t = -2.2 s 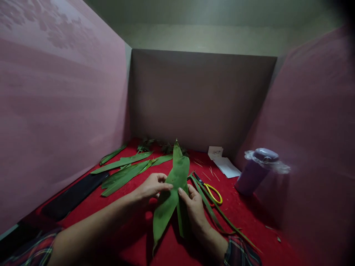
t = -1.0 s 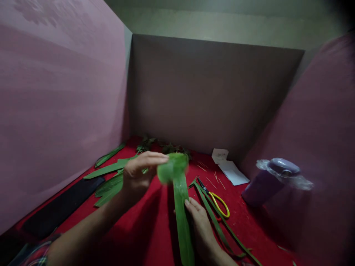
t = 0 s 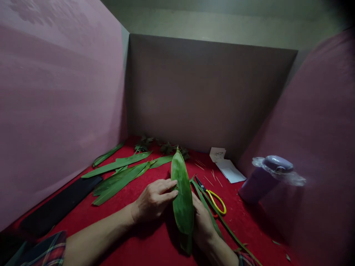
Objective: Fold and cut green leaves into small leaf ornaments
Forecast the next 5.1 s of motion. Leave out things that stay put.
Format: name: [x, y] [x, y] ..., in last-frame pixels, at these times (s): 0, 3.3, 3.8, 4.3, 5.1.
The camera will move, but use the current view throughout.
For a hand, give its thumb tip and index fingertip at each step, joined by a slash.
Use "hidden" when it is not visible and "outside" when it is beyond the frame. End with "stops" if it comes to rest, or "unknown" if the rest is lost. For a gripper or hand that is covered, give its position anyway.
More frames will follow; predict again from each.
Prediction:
long green leaves, stacked: [186, 242] [178, 194] [178, 196] [176, 198] [173, 204]
right hand: [185, 193]/[179, 186] [182, 191]/[177, 193] [182, 194]/[178, 195] [182, 197]/[177, 199] [179, 199]/[174, 198]

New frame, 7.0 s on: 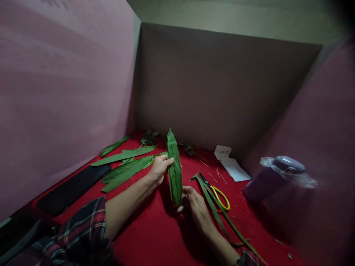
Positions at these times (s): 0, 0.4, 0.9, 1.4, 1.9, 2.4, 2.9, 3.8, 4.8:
long green leaves, stacked: [175, 168] [174, 171] [177, 176] [180, 174] [180, 177] [188, 184] [192, 184] [192, 186] [188, 181]
left hand: [176, 159]/[175, 161] [176, 162]/[176, 163] [179, 168]/[179, 168] [181, 171]/[180, 169] [183, 165]/[180, 166] [192, 176]/[192, 180] [194, 179]/[194, 187] [189, 173]/[197, 182] [189, 173]/[190, 176]
right hand: [187, 189]/[179, 190] [185, 199]/[181, 185] [188, 198]/[179, 195] [188, 199]/[179, 196] [187, 198]/[185, 203] [193, 191]/[191, 193] [194, 188]/[192, 188] [194, 186]/[194, 188] [186, 190]/[184, 190]

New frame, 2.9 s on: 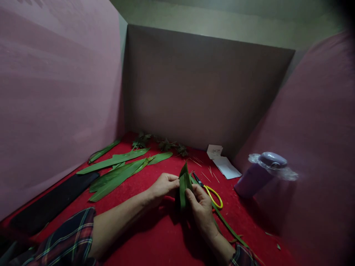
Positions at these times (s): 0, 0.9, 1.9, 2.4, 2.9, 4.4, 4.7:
long green leaves, stacked: [185, 186] [185, 188] [180, 183] [181, 183] [182, 183] [174, 181] [174, 181]
yellow and red scissors: [211, 194] [211, 194] [211, 194] [211, 194] [211, 194] [205, 189] [205, 191]
left hand: [186, 181]/[187, 188] [182, 175]/[190, 184] [181, 175]/[183, 178] [182, 175]/[183, 179] [184, 177]/[185, 178] [178, 170]/[178, 172] [178, 171]/[178, 172]
right hand: [187, 190]/[185, 190] [187, 188]/[187, 190] [179, 193]/[178, 193] [178, 195]/[180, 193] [179, 195]/[182, 195] [210, 193]/[207, 193] [204, 196]/[205, 193]

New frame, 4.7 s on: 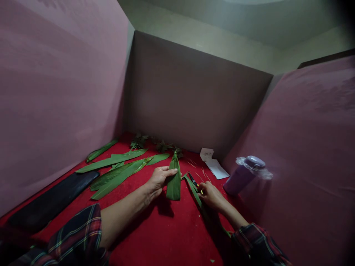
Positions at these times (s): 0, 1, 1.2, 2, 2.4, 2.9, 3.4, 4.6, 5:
long green leaves, stacked: [174, 180] [175, 183] [175, 183] [175, 186] [179, 186] [184, 182] [186, 181] [179, 190] [182, 191]
yellow and red scissors: [200, 189] [206, 187] [215, 185] [207, 187] [218, 193] stops
thin green leaf strip: [200, 202] [201, 204] [211, 208] [208, 222] stops
left hand: [178, 170]/[178, 172] [183, 175]/[181, 177] [183, 175]/[182, 177] [184, 178]/[183, 181] [187, 182]/[184, 184] [191, 186]/[185, 191] [192, 187]/[183, 192] [185, 179]/[188, 179] [190, 187]/[189, 189]
right hand: [199, 194]/[199, 192] [208, 193]/[203, 184] [209, 189]/[208, 178] [211, 192]/[204, 180] [204, 181]/[201, 179] [193, 180]/[191, 181] [195, 181]/[194, 182] [192, 174]/[188, 181] [189, 178]/[189, 182]

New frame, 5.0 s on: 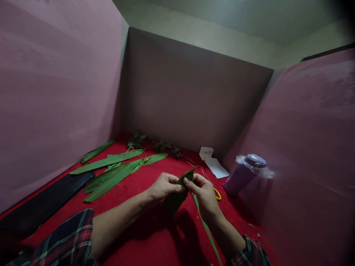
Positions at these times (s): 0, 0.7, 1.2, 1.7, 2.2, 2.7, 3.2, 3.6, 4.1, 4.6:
long green leaves, stacked: [179, 193] [191, 187] [189, 187] [179, 201] [175, 202] [174, 197] [170, 193] [156, 188] [115, 197] [108, 195]
yellow and red scissors: [216, 194] [216, 194] [216, 194] [216, 194] [216, 194] [206, 188] [217, 187] [196, 199] [154, 197] [145, 192]
left hand: [187, 188]/[186, 190] [185, 198]/[182, 196] [185, 200]/[185, 196] [186, 192]/[182, 188] [186, 192]/[183, 191] [184, 185]/[181, 187] [181, 180]/[176, 182] [168, 173]/[162, 175] [132, 180]/[127, 181] [126, 179]/[119, 181]
right hand: [186, 179]/[186, 182] [198, 173]/[200, 177] [197, 172]/[199, 175] [186, 181]/[186, 185] [186, 182]/[187, 186] [212, 194]/[211, 191] [212, 192]/[211, 179] [190, 205]/[189, 191] [146, 198]/[147, 190] [136, 195]/[139, 188]

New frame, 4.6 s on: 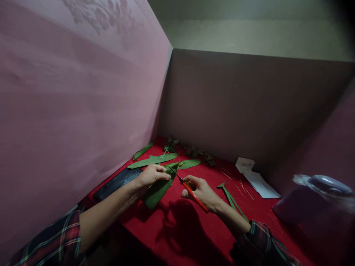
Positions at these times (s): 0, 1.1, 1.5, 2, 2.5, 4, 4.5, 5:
long green leaves, stacked: [160, 188] [162, 184] [198, 185] [212, 186] [220, 195] [226, 190] [210, 183] [210, 188]
yellow and red scissors: [191, 192] [195, 187] [228, 205] [245, 207] [240, 210] [246, 207] [248, 214] [249, 216]
left hand: [173, 177]/[166, 177] [171, 176]/[171, 177] [203, 180]/[203, 177] [210, 169]/[209, 169] [222, 181]/[219, 183] [225, 192]/[225, 192] [213, 182]/[211, 179] [213, 187]/[213, 184]
right hand: [180, 193]/[182, 188] [185, 187]/[191, 188] [215, 199]/[218, 201] [235, 204]/[231, 197] [226, 207]/[230, 202] [241, 198]/[233, 195] [258, 213]/[231, 209] [260, 212]/[230, 207]

